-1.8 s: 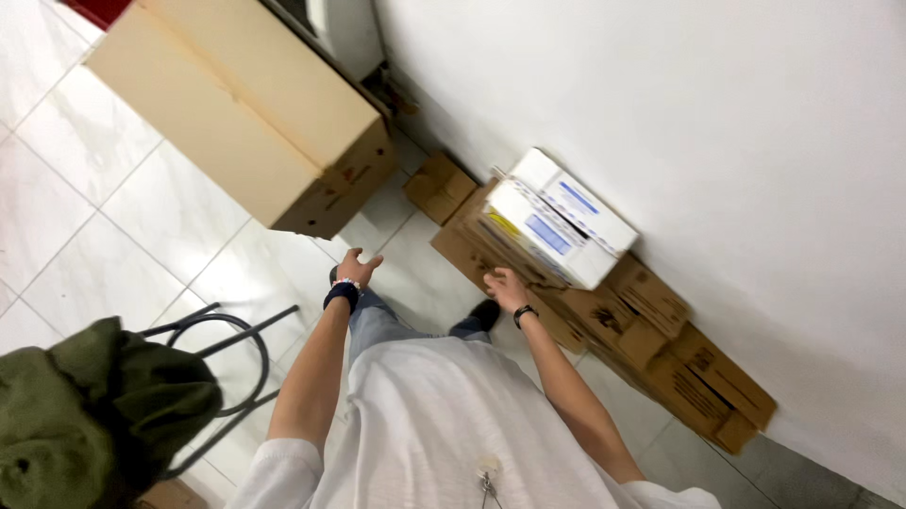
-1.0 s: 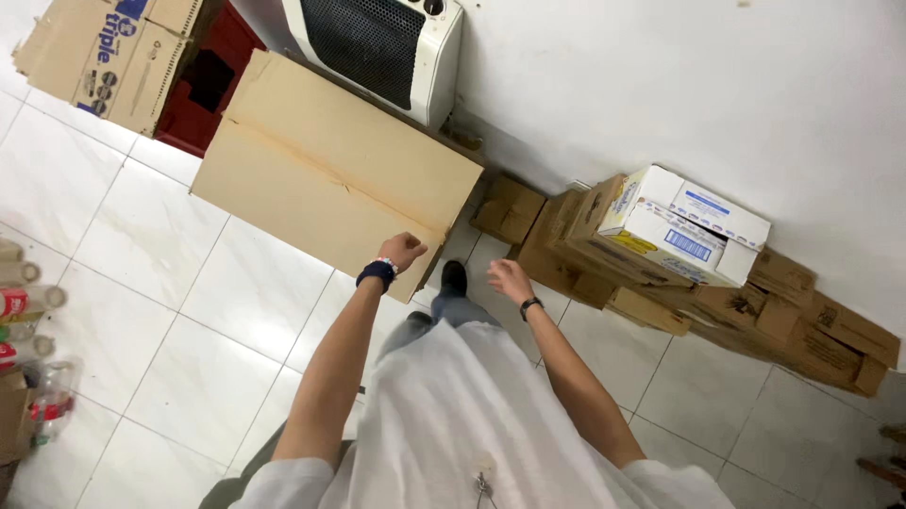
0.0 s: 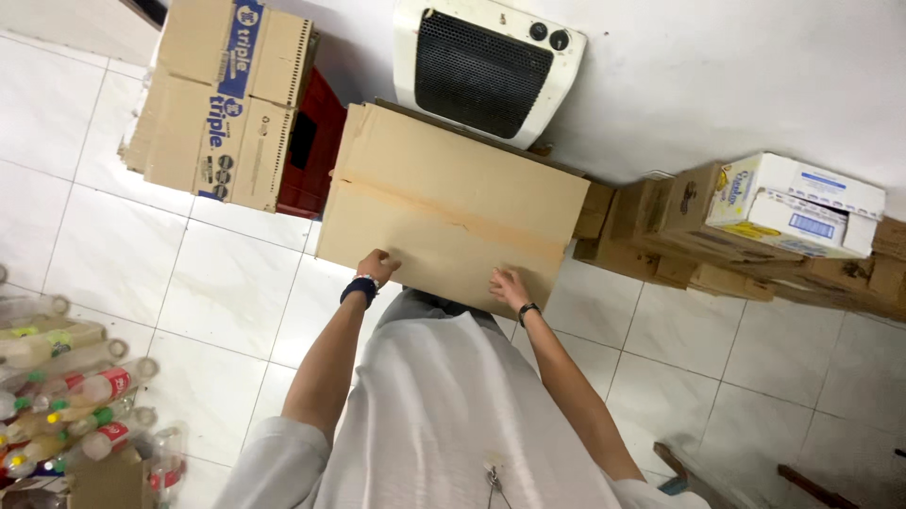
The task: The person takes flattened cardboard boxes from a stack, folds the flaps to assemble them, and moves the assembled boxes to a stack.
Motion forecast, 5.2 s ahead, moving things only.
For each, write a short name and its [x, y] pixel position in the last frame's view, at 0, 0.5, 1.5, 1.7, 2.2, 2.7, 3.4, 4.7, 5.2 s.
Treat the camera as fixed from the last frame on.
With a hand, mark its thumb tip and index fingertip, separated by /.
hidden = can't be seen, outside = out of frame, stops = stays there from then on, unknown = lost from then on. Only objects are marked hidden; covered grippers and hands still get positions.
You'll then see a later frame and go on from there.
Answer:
brown cardboard box with blue 'triple' print: [224, 102] [224, 102] [225, 106] [346, 169] [438, 246] [467, 236] [432, 254] [440, 247] [439, 224]
left hand: [404, 261]/[389, 252] [245, 186]/[263, 215] [181, 167]/[162, 172] [197, 205]/[201, 185] [329, 180]/[356, 205] [399, 196]/[384, 191] [382, 213]/[371, 202] [448, 206]/[443, 192] [446, 206]/[438, 189]
right hand: [488, 265]/[501, 270] [452, 269]/[467, 272] [443, 246]/[463, 244] [469, 220]/[531, 199] [524, 270]/[548, 246] [519, 283]/[547, 240] [437, 314]/[424, 230] [482, 234]/[485, 214] [423, 278]/[442, 220]

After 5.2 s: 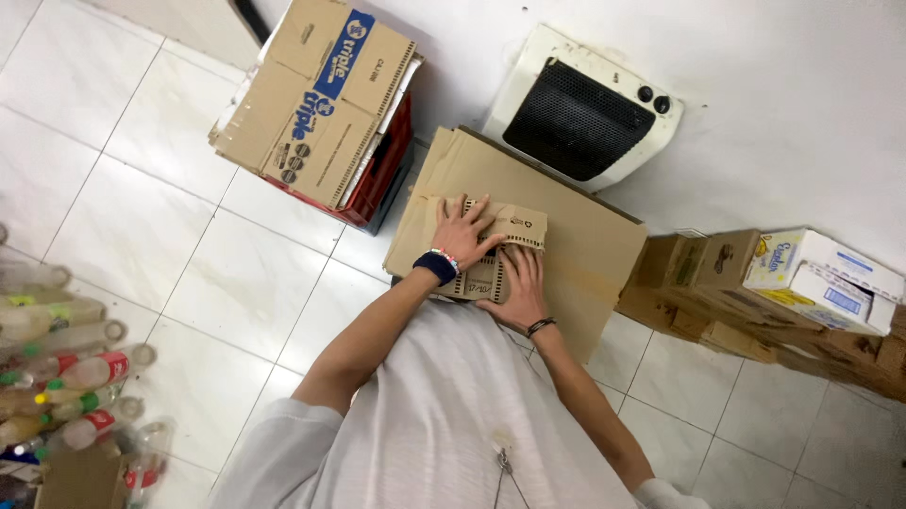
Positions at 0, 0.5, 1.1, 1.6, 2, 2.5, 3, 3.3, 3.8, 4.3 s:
brown cardboard box with blue 'triple' print: [488, 252] [446, 193] [464, 255] [468, 245] [471, 242] [468, 244] [479, 231] [502, 196] [486, 225] [486, 240]
left hand: [504, 236]/[494, 219] [441, 247]/[404, 192] [475, 265]/[470, 257] [496, 260]/[524, 215] [507, 225]/[507, 206] [492, 274]/[517, 243] [441, 157]/[430, 162] [440, 178]/[439, 164] [436, 218]/[432, 211] [427, 226]/[432, 197]
right hand: [471, 302]/[498, 248] [479, 245]/[508, 233] [483, 252]/[515, 220] [499, 243]/[528, 220] [492, 253]/[537, 218] [514, 262]/[544, 245] [567, 230]/[539, 234] [545, 241]/[545, 241] [501, 277]/[543, 218] [503, 287]/[498, 243]

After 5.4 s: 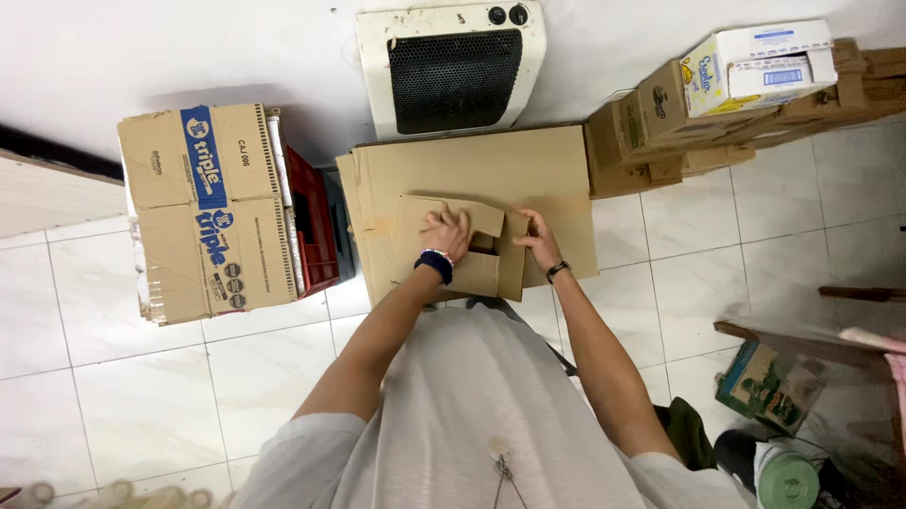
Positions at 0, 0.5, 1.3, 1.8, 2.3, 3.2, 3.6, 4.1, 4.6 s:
brown cardboard box with blue 'triple' print: [464, 247] [449, 250] [449, 218] [424, 262] [435, 264] [438, 260] [437, 260] [434, 254] [449, 225]
left hand: [473, 229]/[463, 208] [465, 213]/[456, 198] [434, 243]/[405, 198] [467, 329]/[453, 297] [443, 269]/[437, 261] [455, 226]/[450, 210] [450, 283]/[457, 234] [418, 253]/[383, 238] [407, 225]/[388, 204]
right hand: [509, 238]/[516, 207] [486, 259]/[489, 220] [502, 229]/[531, 220] [448, 262]/[459, 207] [451, 266]/[470, 225] [448, 265]/[465, 232] [462, 260]/[481, 227] [469, 244]/[489, 243] [485, 200]/[493, 203]

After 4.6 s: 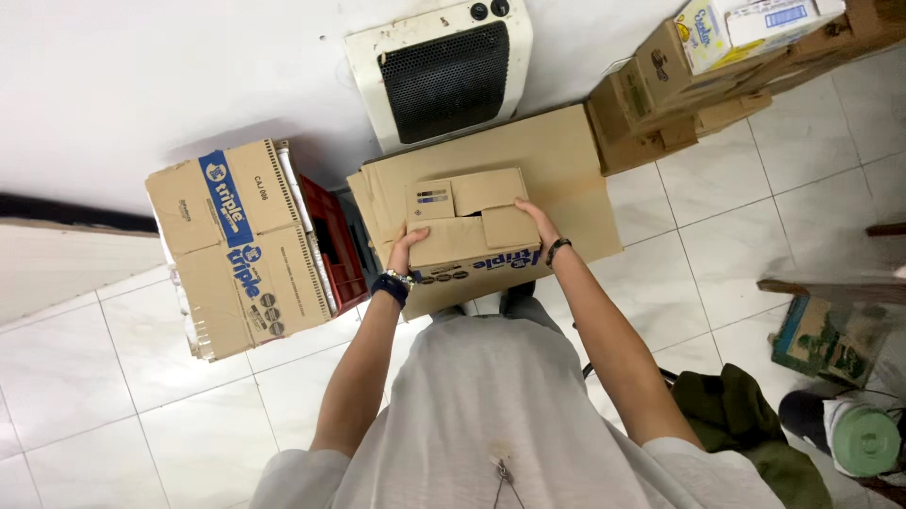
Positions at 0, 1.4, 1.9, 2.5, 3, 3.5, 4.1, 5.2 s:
brown cardboard box with blue 'triple' print: [471, 223] [801, 145] outside outside outside outside outside outside
left hand: [431, 230]/[408, 213] [736, 151]/[692, 127] [834, 51]/[775, 45] [875, 33]/[847, 8] [801, 52]/[779, 37] [799, 56]/[780, 34] [809, 64]/[780, 50] [637, 250]/[622, 251]
right hand: [503, 193]/[511, 195] [832, 137]/[799, 143] outside outside [860, 13]/[858, 4] [854, 29]/outside [877, 46]/[876, 44] [668, 191]/[654, 180]

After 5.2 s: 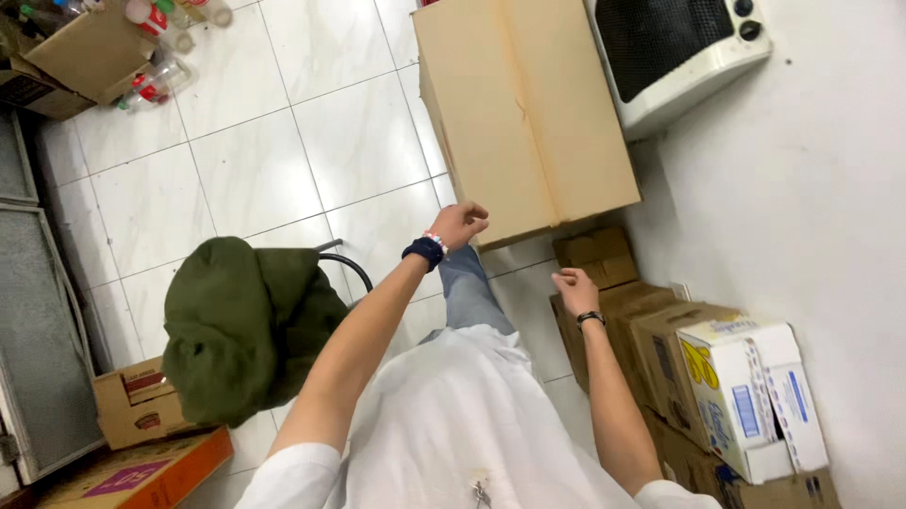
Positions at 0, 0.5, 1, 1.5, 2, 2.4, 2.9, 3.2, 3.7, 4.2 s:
brown cardboard box with blue 'triple' print: outside outside outside outside outside outside outside [533, 3] outside outside
left hand: [488, 223]/[486, 214] [440, 71]/[436, 69] outside outside outside outside [507, 20]/[511, 26] [518, 37]/[515, 43] outside/[532, 5] [554, 24]/[556, 18]
right hand: [551, 277]/[563, 273] [535, 115]/[547, 114] outside outside outside outside [527, 86]/[562, 102] [511, 89]/[536, 89] [562, 107]/[566, 99] [580, 97]/[587, 81]

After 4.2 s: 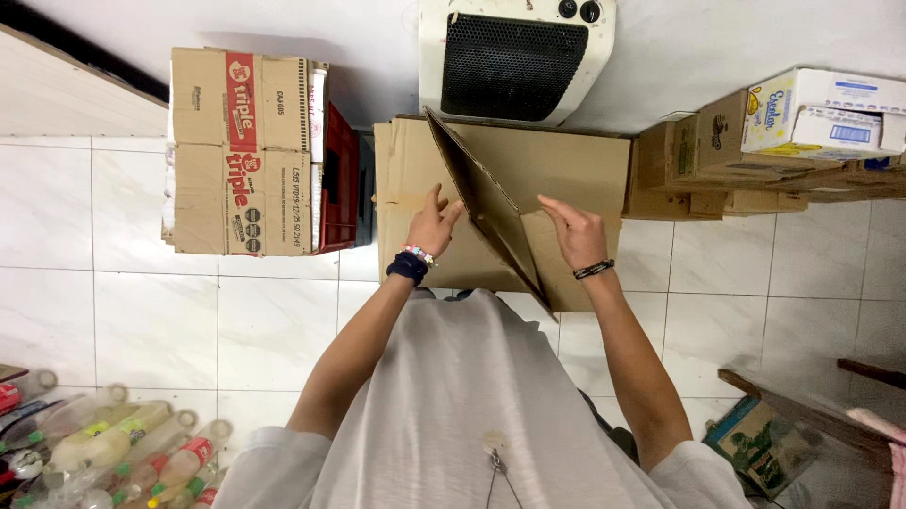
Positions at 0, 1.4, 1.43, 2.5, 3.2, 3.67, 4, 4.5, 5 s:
brown cardboard box with blue 'triple' print: [488, 215] [477, 236] [478, 235] [486, 254] [487, 242] [499, 243] [498, 235] [455, 226] [473, 214]
left hand: [462, 201]/[439, 186] [413, 236]/[405, 211] [414, 237]/[406, 212] [491, 264]/[497, 224] [501, 208]/[494, 200] [477, 230]/[473, 184] [463, 238]/[438, 201] [450, 253]/[422, 261] [463, 260]/[445, 283]
right hand: [550, 209]/[538, 197] [498, 299]/[493, 234] [498, 296]/[496, 232] [518, 227]/[534, 213] [506, 251]/[507, 233] [538, 245]/[576, 244] [536, 231]/[567, 214] [482, 184]/[511, 157] [498, 233]/[533, 221]

